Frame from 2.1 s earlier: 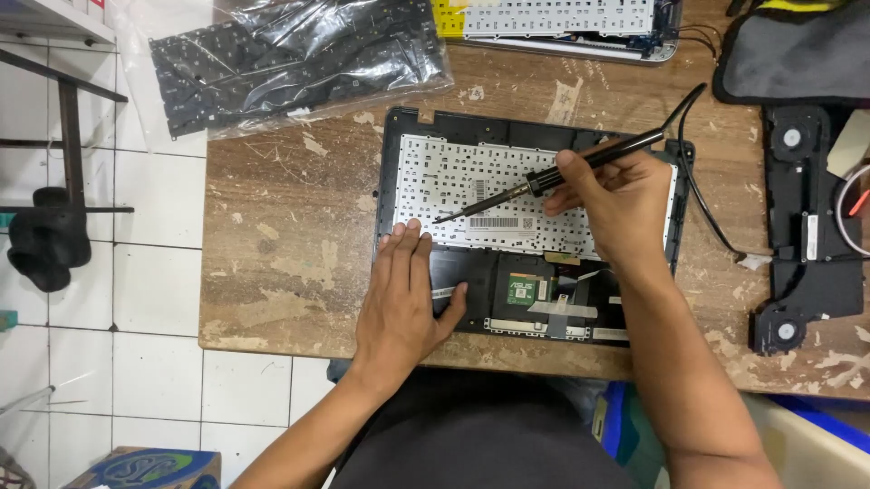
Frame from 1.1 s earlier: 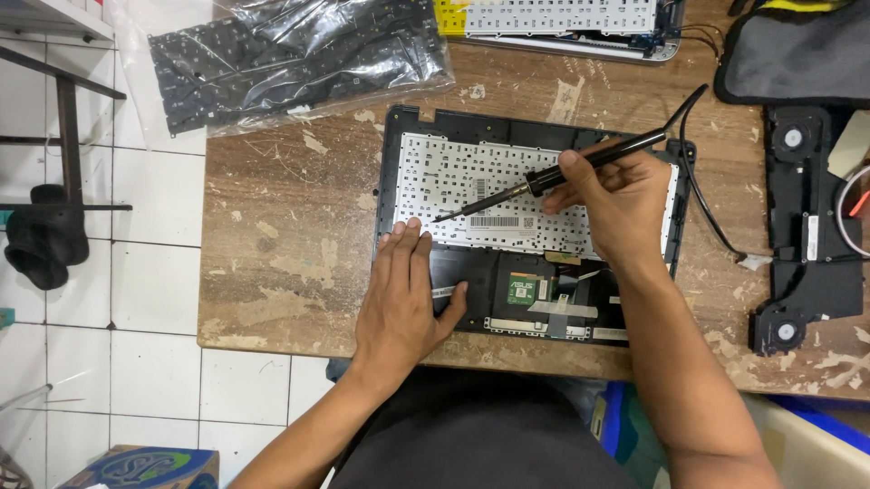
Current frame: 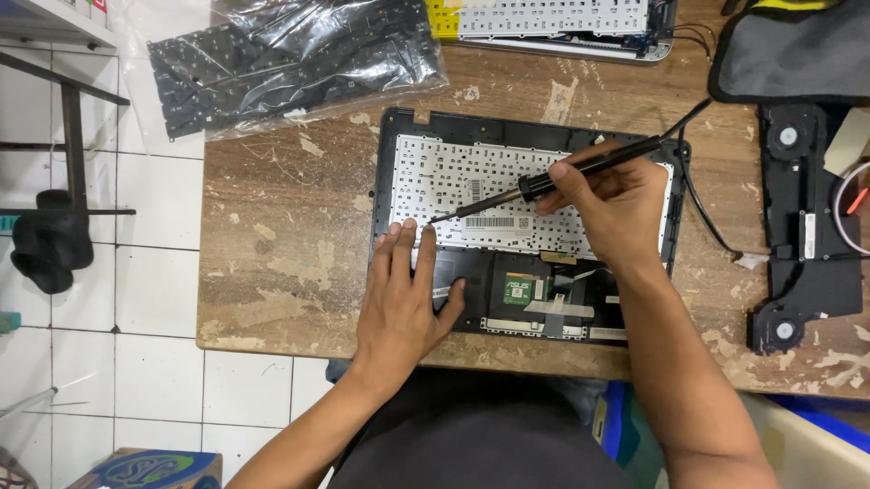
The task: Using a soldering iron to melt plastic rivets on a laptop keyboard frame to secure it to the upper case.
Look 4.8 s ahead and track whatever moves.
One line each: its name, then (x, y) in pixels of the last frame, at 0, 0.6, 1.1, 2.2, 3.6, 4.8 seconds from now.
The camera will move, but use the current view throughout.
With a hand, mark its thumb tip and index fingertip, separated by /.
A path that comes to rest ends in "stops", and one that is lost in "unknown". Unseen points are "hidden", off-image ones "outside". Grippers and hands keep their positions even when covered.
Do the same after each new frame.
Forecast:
black corded soldering iron: (542, 183) (543, 184) (549, 182) (567, 182) (584, 198) (574, 199)
left hand: (462, 280)/(433, 230) (462, 276)/(430, 227) (458, 279)/(427, 237) (406, 255)/(376, 216) (435, 246)/(417, 197) (433, 231)/(410, 188)
right hand: (553, 169)/(558, 171) (556, 172)/(557, 169) (566, 170)/(566, 167) (586, 157)/(579, 160) (614, 188)/(609, 180) (597, 189)/(596, 180)

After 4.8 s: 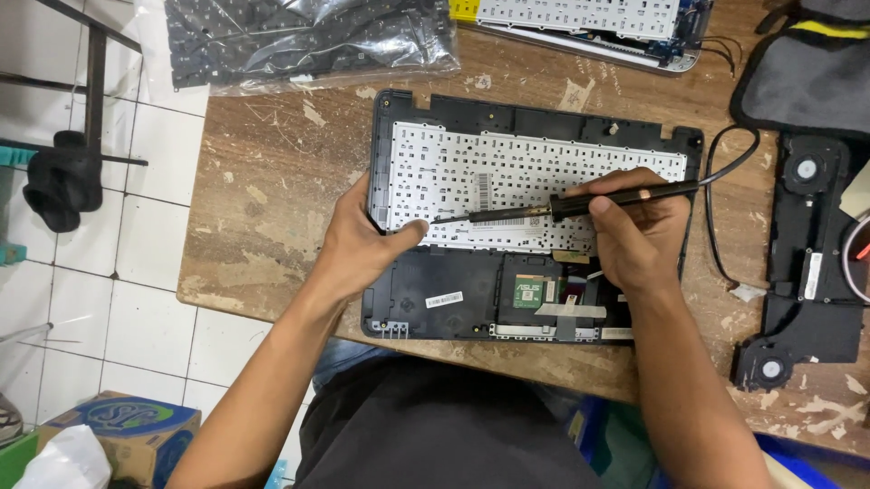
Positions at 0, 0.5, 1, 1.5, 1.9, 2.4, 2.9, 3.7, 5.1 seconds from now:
black corded soldering iron: (568, 206) (569, 210) (568, 215) (568, 222) (567, 227) (571, 232) (581, 220) (569, 211) (571, 210)
left hand: (419, 219)/(403, 173) (420, 223)/(393, 171) (422, 219)/(385, 163) (425, 219)/(380, 161) (427, 221)/(374, 160) stops
right hand: (592, 200)/(593, 190) (593, 202)/(596, 193) (584, 211)/(593, 202) (583, 231)/(597, 221) (580, 240)/(594, 234) (583, 246)/(595, 241) (601, 227)/(616, 218) (589, 212)/(604, 206) (593, 212)/(606, 204)

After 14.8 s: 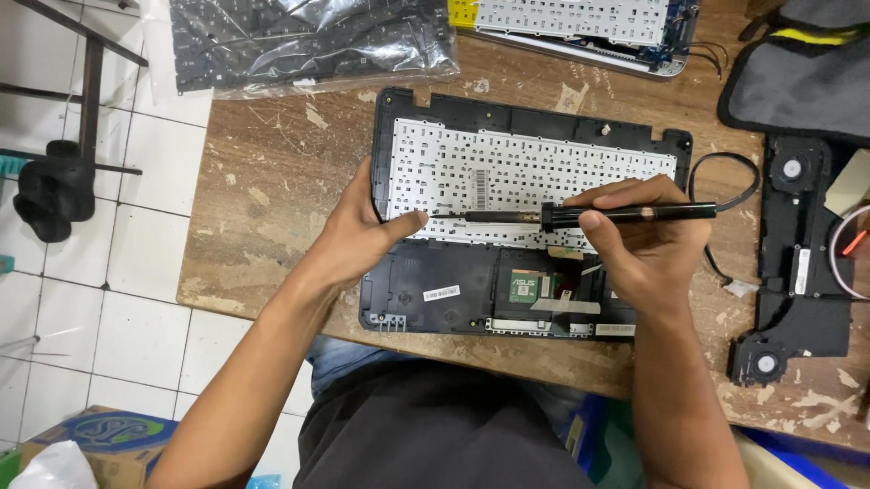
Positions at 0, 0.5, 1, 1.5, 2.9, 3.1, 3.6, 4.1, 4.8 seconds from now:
black corded soldering iron: (565, 216) (566, 215) (593, 206) (612, 196) (584, 203) (590, 202) (571, 200) (567, 202) (577, 200)
right hand: (580, 211)/(598, 205) (582, 211)/(601, 205) (622, 197)/(628, 196) (652, 181)/(650, 184) (623, 190)/(626, 189) (627, 188)/(626, 187) (606, 189)/(605, 187) (599, 191)/(601, 189) (611, 188)/(612, 186)

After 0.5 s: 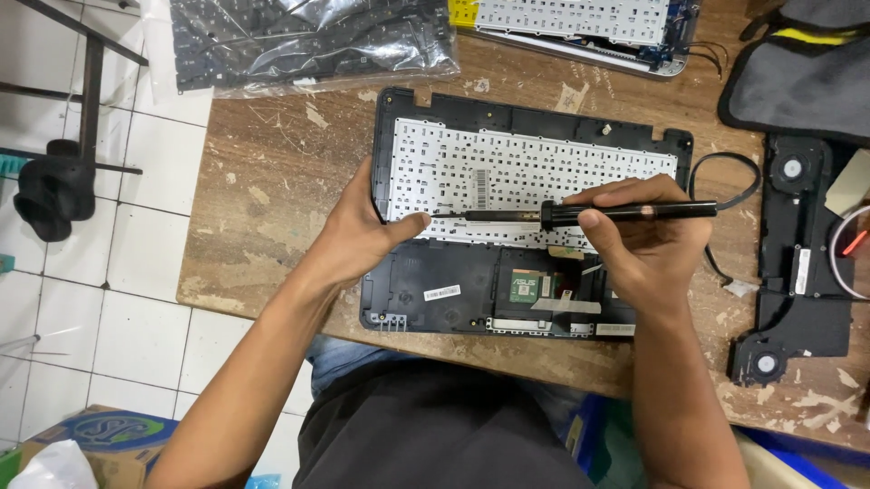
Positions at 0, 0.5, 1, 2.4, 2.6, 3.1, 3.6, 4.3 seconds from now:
black corded soldering iron: (565, 215) (593, 205) (612, 195) (583, 202) (590, 202) (571, 200) (567, 202) (576, 199)
right hand: (582, 210)/(601, 204) (622, 196)/(628, 196) (652, 181)/(650, 183) (623, 189)/(626, 188) (626, 188)/(626, 187) (606, 189)/(605, 186) (599, 191)/(601, 189) (611, 188)/(611, 185)

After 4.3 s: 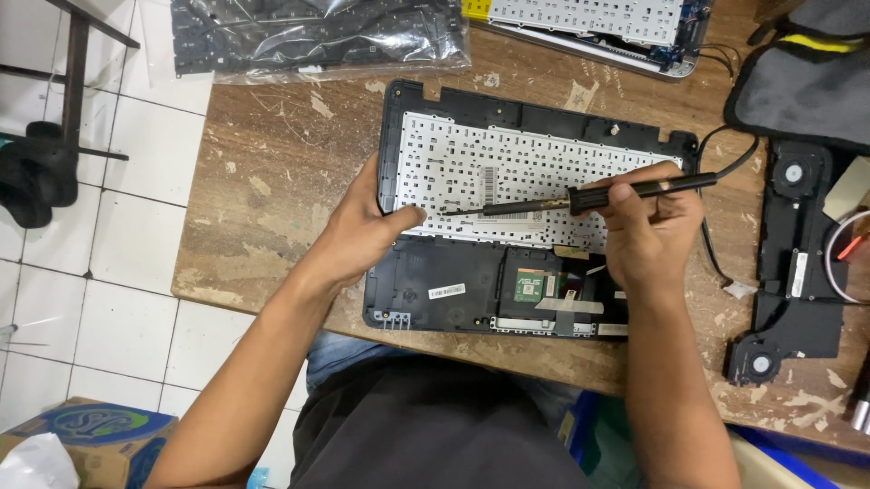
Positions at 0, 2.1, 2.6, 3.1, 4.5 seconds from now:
black corded soldering iron: (586, 198) (572, 196) (573, 194) (574, 196) (566, 216)
right hand: (622, 188)/(622, 185) (601, 181)/(603, 184) (608, 181)/(610, 185) (603, 182)/(611, 207) (555, 210)/(586, 202)

